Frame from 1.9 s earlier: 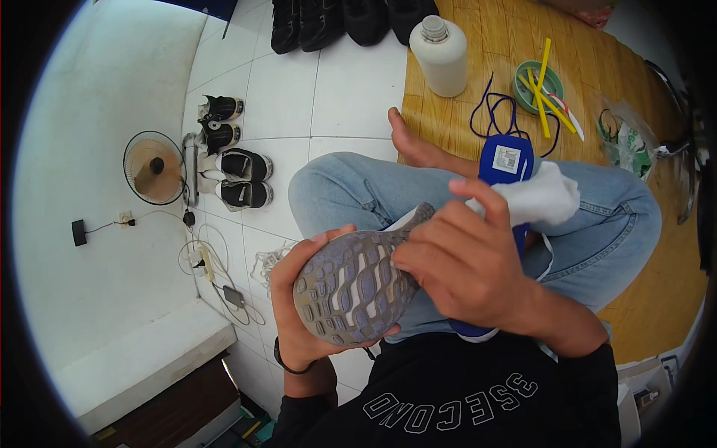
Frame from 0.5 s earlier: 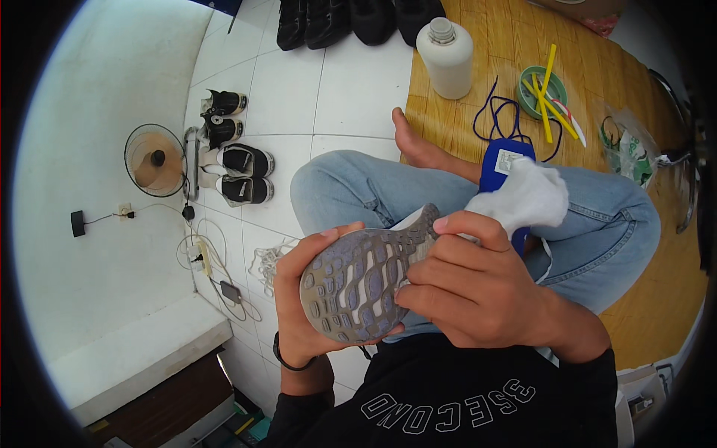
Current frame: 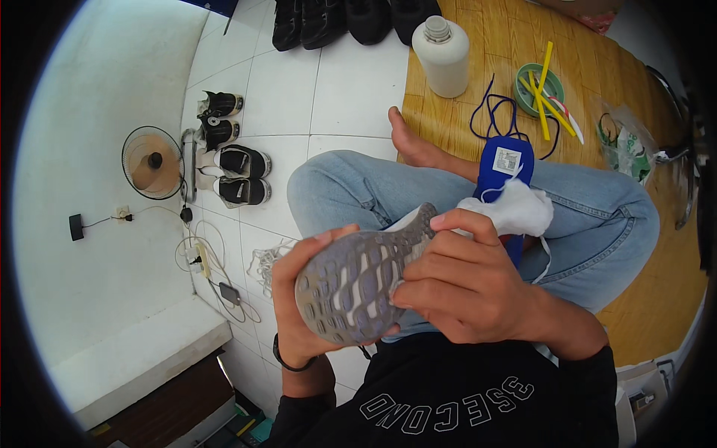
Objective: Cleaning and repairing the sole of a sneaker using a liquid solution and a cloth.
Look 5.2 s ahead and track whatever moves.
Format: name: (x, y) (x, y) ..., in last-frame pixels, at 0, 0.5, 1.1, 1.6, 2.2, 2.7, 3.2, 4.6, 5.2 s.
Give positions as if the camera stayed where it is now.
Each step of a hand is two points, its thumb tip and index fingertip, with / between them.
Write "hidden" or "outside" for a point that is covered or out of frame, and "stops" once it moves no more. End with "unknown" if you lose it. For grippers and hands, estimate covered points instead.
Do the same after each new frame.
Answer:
blue sneaker with grey sole: (367, 274) (369, 275) (369, 276) (373, 276) (353, 266) (363, 270) stops
white cloth: (512, 211) (519, 217) (510, 211) (539, 179) (517, 203) (531, 197) (527, 193) (525, 203) (527, 199)
left hand: (403, 339)/(322, 240) (402, 340)/(322, 241) (398, 337)/(323, 244) (386, 339)/(302, 240) (380, 329)/(295, 225) (395, 333)/(308, 231) (395, 329)/(309, 231) (392, 324)/(305, 233) (395, 326)/(312, 234)
right hand: (420, 296)/(406, 292) (417, 294)/(407, 292) (416, 302)/(404, 299) (427, 239)/(422, 233) (409, 279)/(401, 274) (421, 273)/(413, 269) (421, 281)/(418, 275) (425, 274)/(421, 268) (428, 275)/(421, 270)

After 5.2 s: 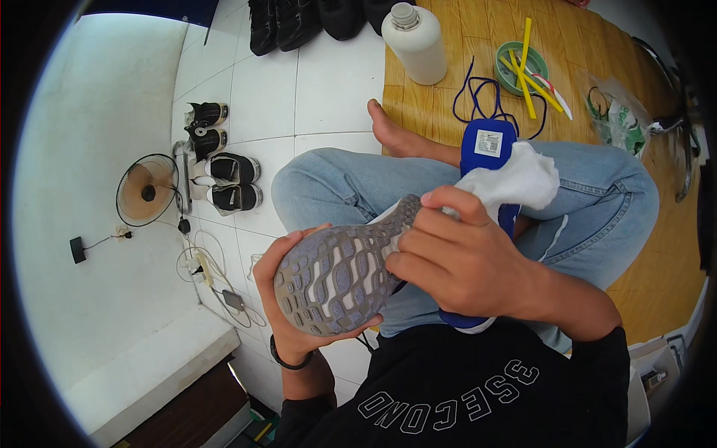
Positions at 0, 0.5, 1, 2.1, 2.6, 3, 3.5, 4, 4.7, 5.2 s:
blue sneaker with grey sole: (348, 268) (350, 273) (342, 286) (354, 293) (353, 285) (339, 275) (347, 260) (354, 254) (361, 258) (372, 253)
white cloth: (512, 183) (476, 172) (473, 189) (474, 177) (474, 152) (459, 168) (431, 145) (421, 143) (456, 140) (452, 161)
left hand: (386, 323)/(292, 239) (356, 328)/(273, 262) (370, 334)/(282, 272) (388, 336)/(301, 278) (374, 340)/(281, 284) (365, 339)/(280, 336) (350, 300)/(297, 309) (353, 306)/(302, 309) (362, 308)/(317, 311) (379, 299)/(328, 303)
right hand: (414, 269)/(405, 265) (454, 190)/(455, 182) (389, 263)/(381, 254) (395, 263)/(397, 257) (447, 211)/(441, 202) (434, 233)/(425, 223) (386, 227)/(367, 222) (394, 244)/(371, 233) (425, 227)/(399, 220) (411, 240)/(391, 231)

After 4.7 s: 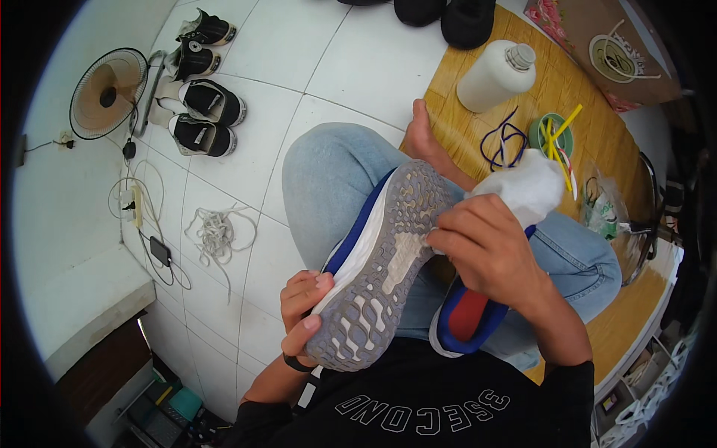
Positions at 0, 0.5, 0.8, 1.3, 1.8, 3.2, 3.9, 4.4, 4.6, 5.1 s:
blue sneaker with grey sole: (378, 265) (388, 263) (388, 265) (390, 266) (395, 265) (408, 263) (409, 265) (406, 264) (408, 266) (412, 266)
white cloth: (519, 189) (506, 205) (495, 219) (503, 228) (510, 207) (520, 214) (516, 209) (512, 221) (510, 222) (509, 215)
left hand: (359, 318)/(317, 318) (378, 311)/(331, 311) (381, 311)/(336, 310) (379, 310)/(336, 308) (382, 307)/(339, 306) (402, 305)/(359, 298) (400, 302)/(361, 297) (402, 305)/(361, 294) (403, 301)/(363, 293) (407, 307)/(371, 293)
right hand: (450, 252)/(437, 240) (432, 260)/(426, 249) (425, 269)/(422, 260) (433, 273)/(423, 258) (433, 248)/(429, 233) (450, 243)/(448, 234) (463, 261)/(460, 251) (451, 273)/(440, 261) (446, 273)/(439, 263) (453, 281)/(443, 271)

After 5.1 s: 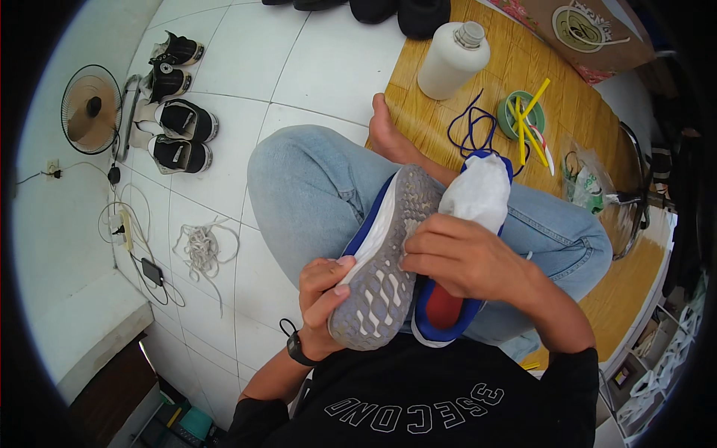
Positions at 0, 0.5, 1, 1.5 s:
blue sneaker with grey sole: (383, 259) (380, 259) (360, 296) (403, 342)
white cloth: (476, 196) (464, 199) (456, 224) (489, 184)
left hand: (385, 301)/(340, 288) (381, 310)/(320, 301) (315, 378)/(316, 342) (458, 149)/(438, 72)
right hand: (426, 270)/(412, 260) (461, 186)/(459, 176) (459, 202)/(452, 183) (488, 165)/(504, 91)

